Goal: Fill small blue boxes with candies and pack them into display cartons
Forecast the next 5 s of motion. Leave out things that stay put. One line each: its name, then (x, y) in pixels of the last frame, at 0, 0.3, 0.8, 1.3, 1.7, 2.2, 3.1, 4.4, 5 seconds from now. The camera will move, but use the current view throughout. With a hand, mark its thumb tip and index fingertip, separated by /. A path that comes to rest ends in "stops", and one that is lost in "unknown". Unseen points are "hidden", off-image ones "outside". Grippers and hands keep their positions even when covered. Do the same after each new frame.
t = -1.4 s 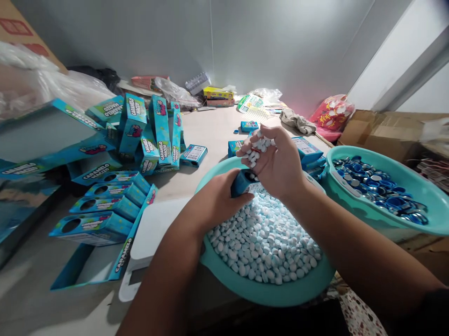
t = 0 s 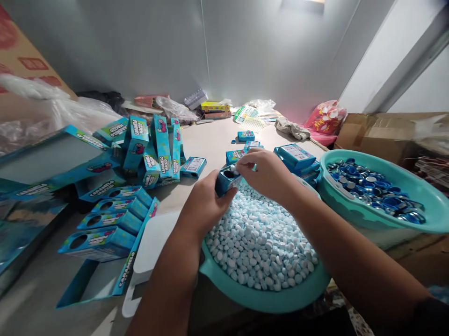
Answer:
small blue candy box: (227, 180) (226, 185) (224, 182) (221, 174) (225, 176) (220, 173) (237, 193) stops
handful of pale blue candies: hidden hidden hidden hidden hidden (242, 189) (258, 165) (254, 160) (242, 156)
left hand: (237, 188)/(227, 187) (237, 190)/(232, 184) (238, 188)/(229, 185) (230, 182)/(224, 176) (232, 186)/(225, 180) (230, 180)/(222, 172) (244, 203)/(247, 190) (246, 201)/(246, 192) (245, 201)/(242, 192)
right hand: (240, 166)/(237, 175) (231, 173)/(228, 179) (230, 160)/(225, 166) (220, 200)/(222, 202) (220, 195)/(227, 216) (235, 174)/(229, 180) (260, 142)/(255, 151) (257, 142)/(252, 155) (250, 142)/(251, 163)

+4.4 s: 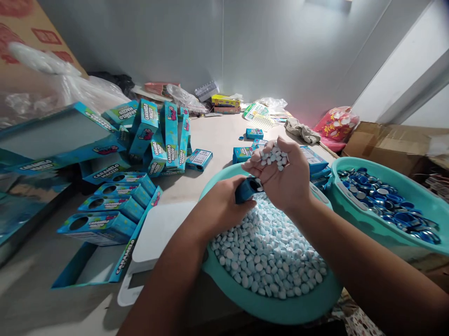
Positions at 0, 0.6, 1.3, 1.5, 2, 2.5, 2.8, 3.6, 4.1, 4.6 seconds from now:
small blue candy box: (246, 189) (246, 189) (236, 181) (234, 181) (232, 179) (151, 197) (165, 211) stops
small blue candy box: hidden hidden hidden hidden hidden hidden hidden (238, 186) (265, 187) (239, 178)
handful of pale blue candies: (272, 157) (261, 150) hidden hidden hidden hidden hidden hidden hidden hidden
left hand: (254, 200)/(255, 190) (253, 199)/(250, 189) (246, 188)/(241, 181) (246, 187)/(240, 181) (246, 185)/(241, 178) (155, 193)/(147, 174) (144, 212)/(138, 182) (233, 166)/(213, 156) (282, 211)/(257, 169) (248, 185)/(236, 170)
right hand: (278, 137)/(269, 151) (272, 136)/(269, 159) (251, 167)/(256, 181) (243, 169)/(239, 175) (238, 166)/(237, 176) (255, 155)/(248, 153) (239, 152)/(240, 146) (268, 232)/(260, 167) (278, 162)/(261, 168) (252, 238)/(252, 195)

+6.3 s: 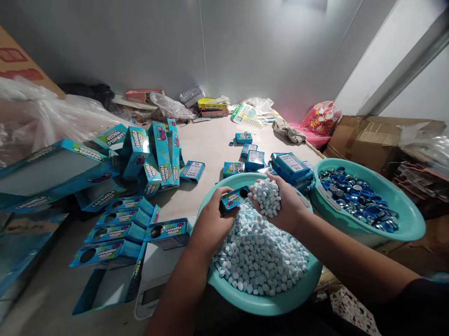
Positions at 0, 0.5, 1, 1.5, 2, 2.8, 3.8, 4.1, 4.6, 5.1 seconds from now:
handful of pale blue candies: (267, 197) (264, 177) (270, 178) (267, 180) (264, 182) hidden hidden hidden hidden hidden
handful of pale blue candies: hidden hidden hidden hidden hidden hidden hidden (267, 190) (257, 183) (254, 185)
left hand: (238, 206)/(233, 190) (242, 212)/(242, 193) (244, 213)/(243, 193) (244, 214)/(242, 193) (245, 214)/(242, 193) (244, 214)/(242, 194) (237, 206)/(231, 191) (239, 205)/(232, 190) (240, 210)/(237, 193) (241, 211)/(238, 192)
right hand: (265, 176)/(260, 181) (271, 156)/(261, 161) (276, 159)/(271, 162) (274, 160)/(270, 166) (273, 162)/(269, 171) (263, 161)/(249, 170) (246, 194)/(240, 207) (267, 172)/(265, 175) (260, 160)/(258, 169) (261, 161)/(255, 175)

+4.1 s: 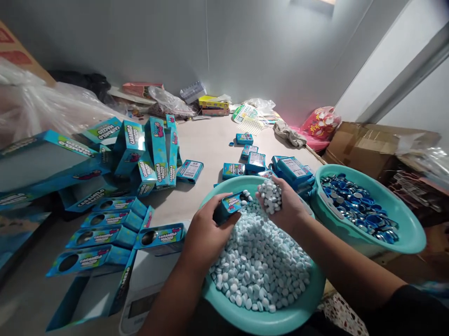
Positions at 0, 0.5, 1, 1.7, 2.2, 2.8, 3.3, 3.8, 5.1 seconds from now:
small blue candy box: (231, 206) (235, 210) (234, 211) (241, 210) (235, 209) (230, 207) (241, 206) (253, 190) (149, 244)
handful of pale blue candies: (269, 196) (260, 188) (258, 191) (266, 185) hidden hidden hidden hidden hidden
left hand: (240, 211)/(233, 194) (241, 217)/(239, 197) (242, 217)/(239, 197) (245, 219)/(241, 196) (242, 217)/(236, 195) (239, 213)/(231, 193) (242, 217)/(231, 196) (109, 235)/(102, 236) unknown
right hand: (270, 177)/(268, 180) (265, 164)/(262, 173) (266, 166)/(260, 180) (270, 167)/(262, 182) (253, 178)/(244, 187) (244, 190)/(242, 196) (243, 220)/(232, 194) (257, 188)/(259, 170) (142, 251)/(136, 225)

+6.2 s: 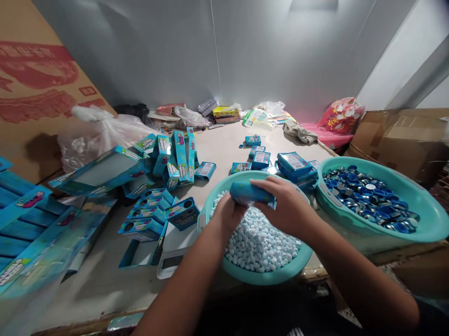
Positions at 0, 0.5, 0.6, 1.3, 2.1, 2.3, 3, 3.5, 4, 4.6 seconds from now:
small blue candy box: (253, 194) (290, 186) (282, 190) (273, 202) (272, 201) (286, 194) (286, 195) stops
left hand: (246, 181)/(247, 180) (238, 177)/(248, 176) (250, 182)/(253, 174) (271, 208)/(270, 198) (265, 203)/(256, 179) (253, 215)/(250, 218) (239, 211)/(245, 212) (190, 201)/(192, 204) (191, 202)/(191, 200) (234, 225)/(229, 232)
right hand: (256, 203)/(247, 183) (289, 194)/(294, 179) (282, 199)/(287, 183) (262, 212)/(272, 190) (267, 207)/(273, 191) (281, 197)/(288, 187) stops

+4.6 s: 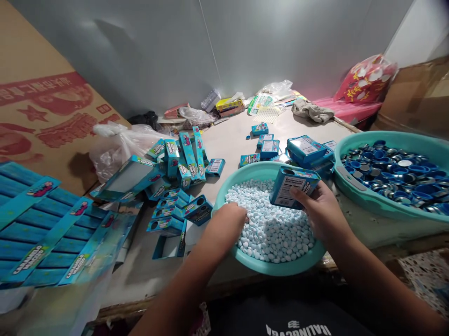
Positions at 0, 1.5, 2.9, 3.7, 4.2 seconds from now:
left hand: (245, 218)/(242, 225) (202, 201)/(206, 198) (260, 222)/(259, 226) (203, 200)/(207, 198) (203, 197)/(207, 197)

